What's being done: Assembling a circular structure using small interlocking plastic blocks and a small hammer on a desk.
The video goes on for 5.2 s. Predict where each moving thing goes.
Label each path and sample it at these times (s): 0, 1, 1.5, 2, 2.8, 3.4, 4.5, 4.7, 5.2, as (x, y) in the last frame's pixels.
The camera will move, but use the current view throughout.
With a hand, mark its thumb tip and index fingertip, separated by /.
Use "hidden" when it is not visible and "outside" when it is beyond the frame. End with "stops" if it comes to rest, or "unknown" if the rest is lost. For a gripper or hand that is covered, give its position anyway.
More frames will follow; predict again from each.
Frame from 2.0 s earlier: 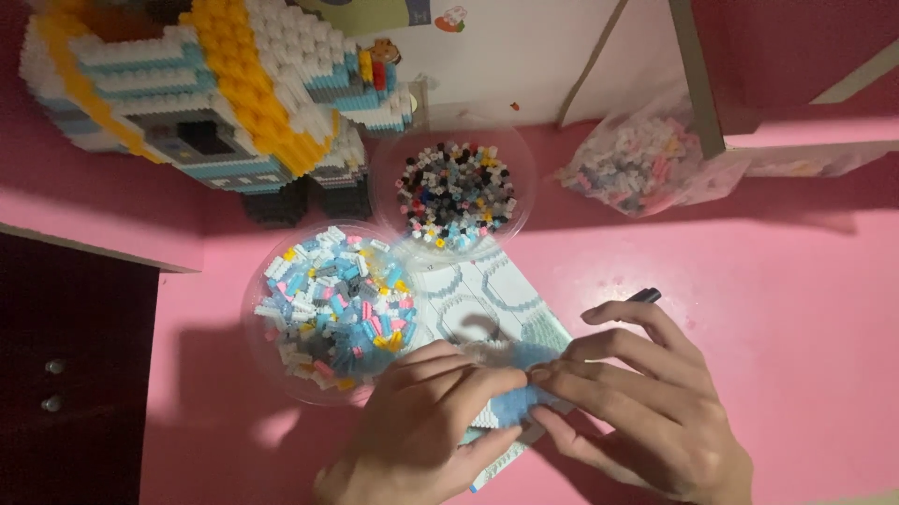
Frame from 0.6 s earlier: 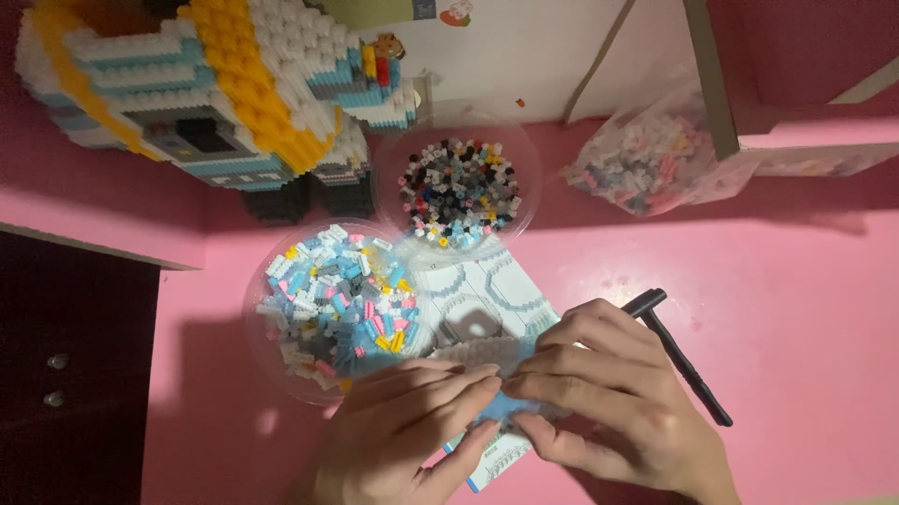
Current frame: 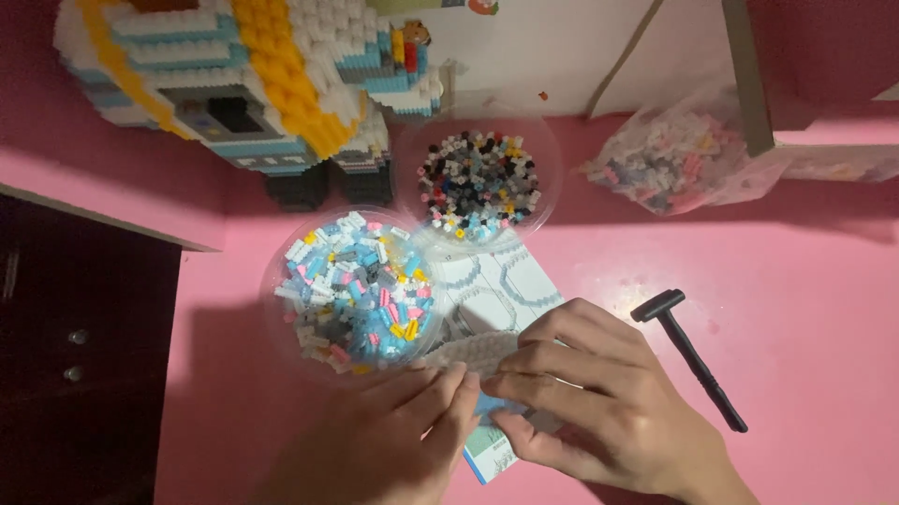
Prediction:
blue and white block ring: (483, 379) (533, 381) (551, 377) (549, 378) (540, 390) (535, 378) (522, 367) (531, 370) (549, 386)
left hand: (447, 407)/(471, 384) (544, 412)/(534, 365) (554, 414)/(551, 377) (563, 421)/(544, 380) (560, 443)/(528, 386) (554, 414)/(526, 369) (543, 402)/(515, 357) (536, 421)/(504, 368) (555, 438)/(527, 382)
right hand: (490, 417)/(490, 387) (535, 403)/(552, 376) (553, 406)/(573, 379) (558, 405)/(585, 387) (559, 440)/(570, 392) (547, 404)/(558, 373) (538, 389)/(544, 359) (559, 434)/(572, 345) (579, 421)/(593, 376)

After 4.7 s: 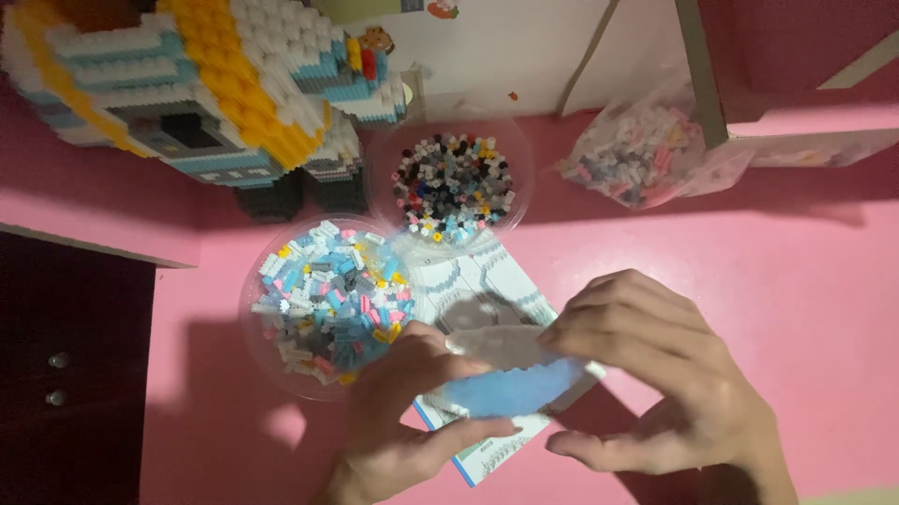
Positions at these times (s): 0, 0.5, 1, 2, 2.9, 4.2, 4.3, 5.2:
blue and white block ring: (508, 373) (527, 388) (529, 383) (518, 386) (505, 388) (529, 400) (529, 400) (551, 405)
left hand: (517, 423)/(482, 372) (535, 440)/(504, 385) (522, 416)/(499, 374) (516, 426)/(493, 369) (516, 424)/(493, 363) (528, 430)/(512, 391) (534, 432)/(514, 391) (550, 448)/(505, 391)
right hand: (537, 437)/(546, 346) (557, 422)/(569, 377) (551, 415)/(566, 374) (538, 420)/(545, 383) (530, 414)/(534, 388) (530, 431)/(535, 397) (533, 430)/(541, 397) (549, 444)/(566, 391)

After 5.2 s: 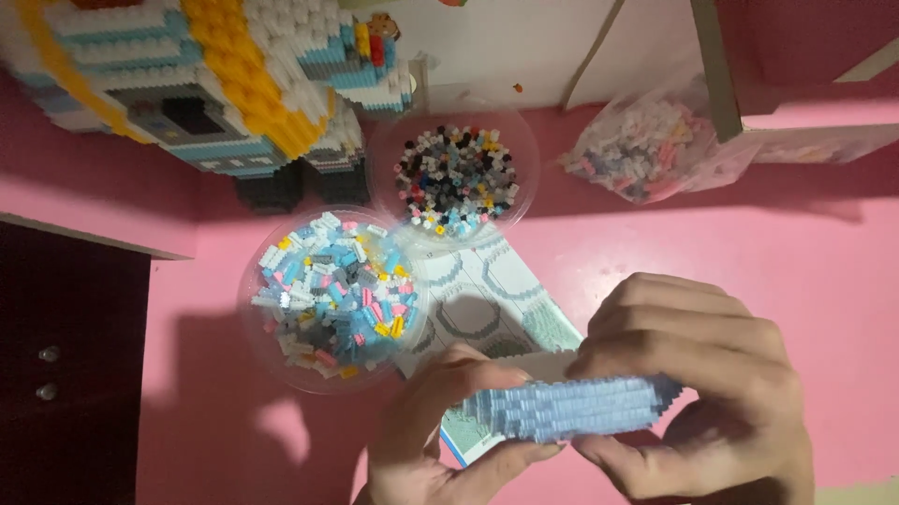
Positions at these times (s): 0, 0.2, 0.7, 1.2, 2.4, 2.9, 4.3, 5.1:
blue and white block ring: (562, 398) (570, 416) (550, 391) (531, 378) (530, 374) (523, 374) (532, 379) (533, 372)
left hand: (559, 441)/(515, 384) (570, 465)/(526, 388) (557, 425)/(542, 378) (538, 409)/(534, 368) (540, 404)/(527, 372) (532, 412)/(514, 360) (515, 423)/(499, 377) (495, 406)/(485, 365)
right hand: (564, 437)/(578, 385) (584, 457)/(588, 399) (556, 421)/(562, 375) (541, 393)/(552, 369) (560, 395)/(564, 369) (536, 391)/(544, 367) (552, 414)/(570, 388) (563, 396)/(565, 359)

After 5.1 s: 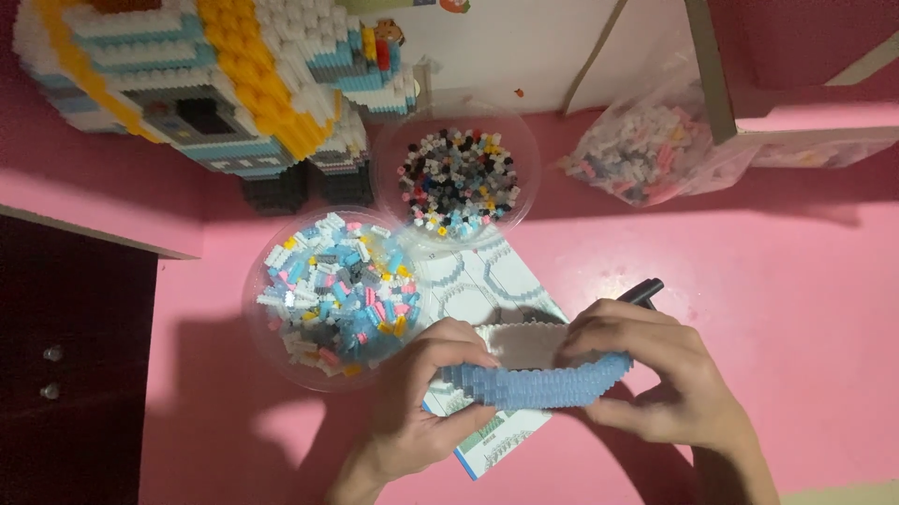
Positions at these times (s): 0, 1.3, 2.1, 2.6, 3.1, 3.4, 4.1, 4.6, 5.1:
blue and white block ring: (534, 370) (520, 364) (537, 382) (556, 381) (549, 375) (544, 374) (544, 375) (545, 385) (547, 383)
left hand: (496, 404)/(486, 363) (535, 390)/(477, 323) (555, 434)/(491, 372) (478, 302)/(510, 299) outside/(436, 276) (442, 301)/(445, 259) (440, 317)/(459, 258) (352, 488)/(436, 265) (428, 317)/(443, 256)
right hand: (564, 394)/(565, 357) (605, 359)/(560, 348) (754, 395)/(568, 385) (794, 462)/(621, 316) (778, 475)/(662, 281) (771, 477)/(653, 278) (772, 491)/(650, 279) (764, 459)/(639, 274) (775, 459)/(639, 272)

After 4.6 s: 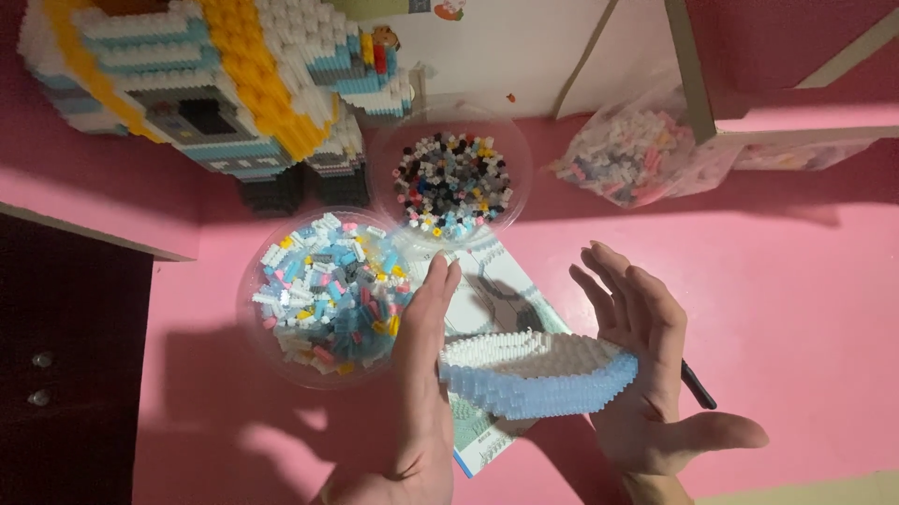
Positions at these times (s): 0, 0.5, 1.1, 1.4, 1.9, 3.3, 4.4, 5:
blue and white block ring: (539, 376) (541, 377) (551, 374) (556, 373) (540, 374) (554, 314) (557, 334) (560, 332)
small black hammer: (695, 386) (695, 386) (695, 386) (695, 386) (695, 386) (691, 329) (575, 350) (573, 350)
left hand: (357, 468)/(434, 263) (426, 314)/(440, 257) (563, 436)/(530, 365) (551, 423)/(527, 371) (536, 408)/(515, 369) (555, 387)/(490, 254) (553, 416)/(501, 247) (555, 415)/(503, 247)
right hand: (748, 443)/(628, 272) (757, 443)/(629, 269) (750, 452)/(631, 275) (728, 442)/(617, 292) (545, 414)/(554, 380) (717, 370)/(725, 355) (614, 372)/(614, 359) (615, 376)/(613, 360)

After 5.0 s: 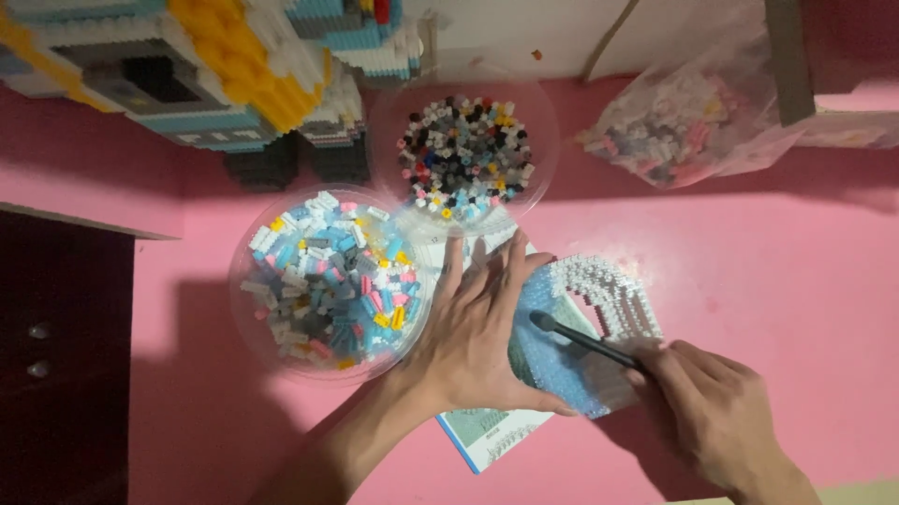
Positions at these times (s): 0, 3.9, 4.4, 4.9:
blue and white block ring: (584, 334) hidden hidden (563, 318)
small black hammer: (593, 345) (688, 332) stops

